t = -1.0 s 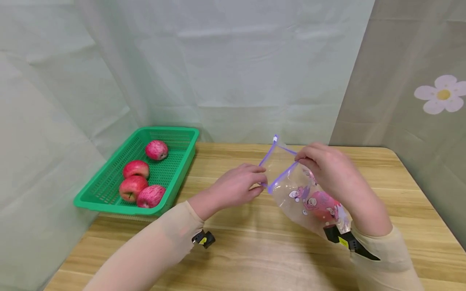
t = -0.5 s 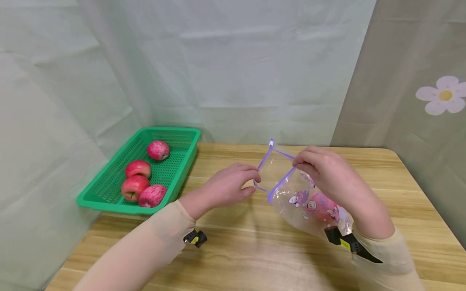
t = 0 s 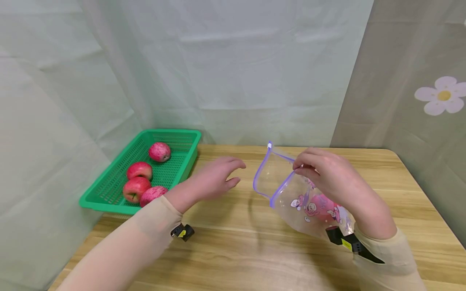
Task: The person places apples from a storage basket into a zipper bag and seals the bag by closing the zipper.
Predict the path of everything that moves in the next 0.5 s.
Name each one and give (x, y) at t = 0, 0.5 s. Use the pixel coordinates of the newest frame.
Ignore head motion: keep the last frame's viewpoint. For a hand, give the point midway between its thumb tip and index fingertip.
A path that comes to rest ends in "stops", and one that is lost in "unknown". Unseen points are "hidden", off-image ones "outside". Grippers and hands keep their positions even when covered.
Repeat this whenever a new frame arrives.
left hand: (235, 174) (215, 160)

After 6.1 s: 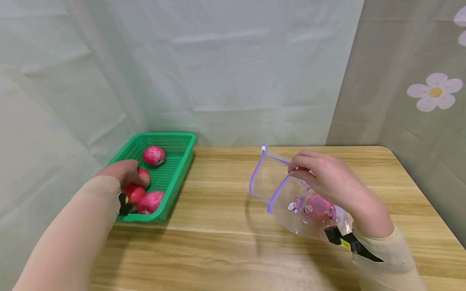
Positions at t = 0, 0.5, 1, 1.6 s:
red apple: (140, 178) (141, 177) (142, 169) (147, 158)
left hand: (131, 179) (131, 178) (132, 171) (138, 160)

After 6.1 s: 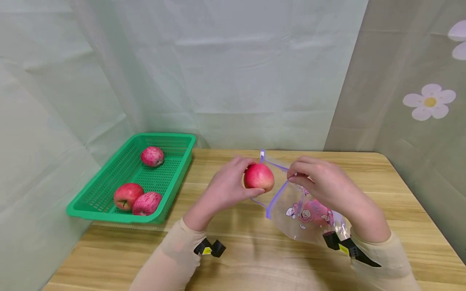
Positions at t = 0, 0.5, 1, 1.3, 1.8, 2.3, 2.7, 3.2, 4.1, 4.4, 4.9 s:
red apple: (258, 178) (264, 185) (266, 190) (266, 191) (266, 193) (266, 194) (271, 199) (290, 203) stops
left hand: (253, 179) (258, 186) (260, 192) (260, 193) (260, 196) (260, 197) (260, 196) (260, 194) (244, 183) (236, 179) (222, 171)

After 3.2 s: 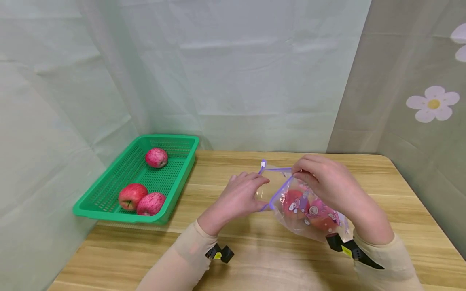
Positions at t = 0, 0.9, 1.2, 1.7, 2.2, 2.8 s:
left hand: (263, 195) (247, 184) (238, 180) (225, 172) (210, 166) (198, 164)

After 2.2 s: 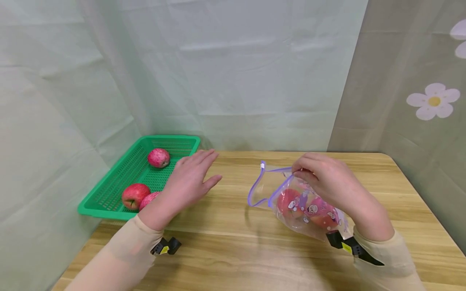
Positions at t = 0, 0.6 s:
left hand: (210, 166) (199, 163)

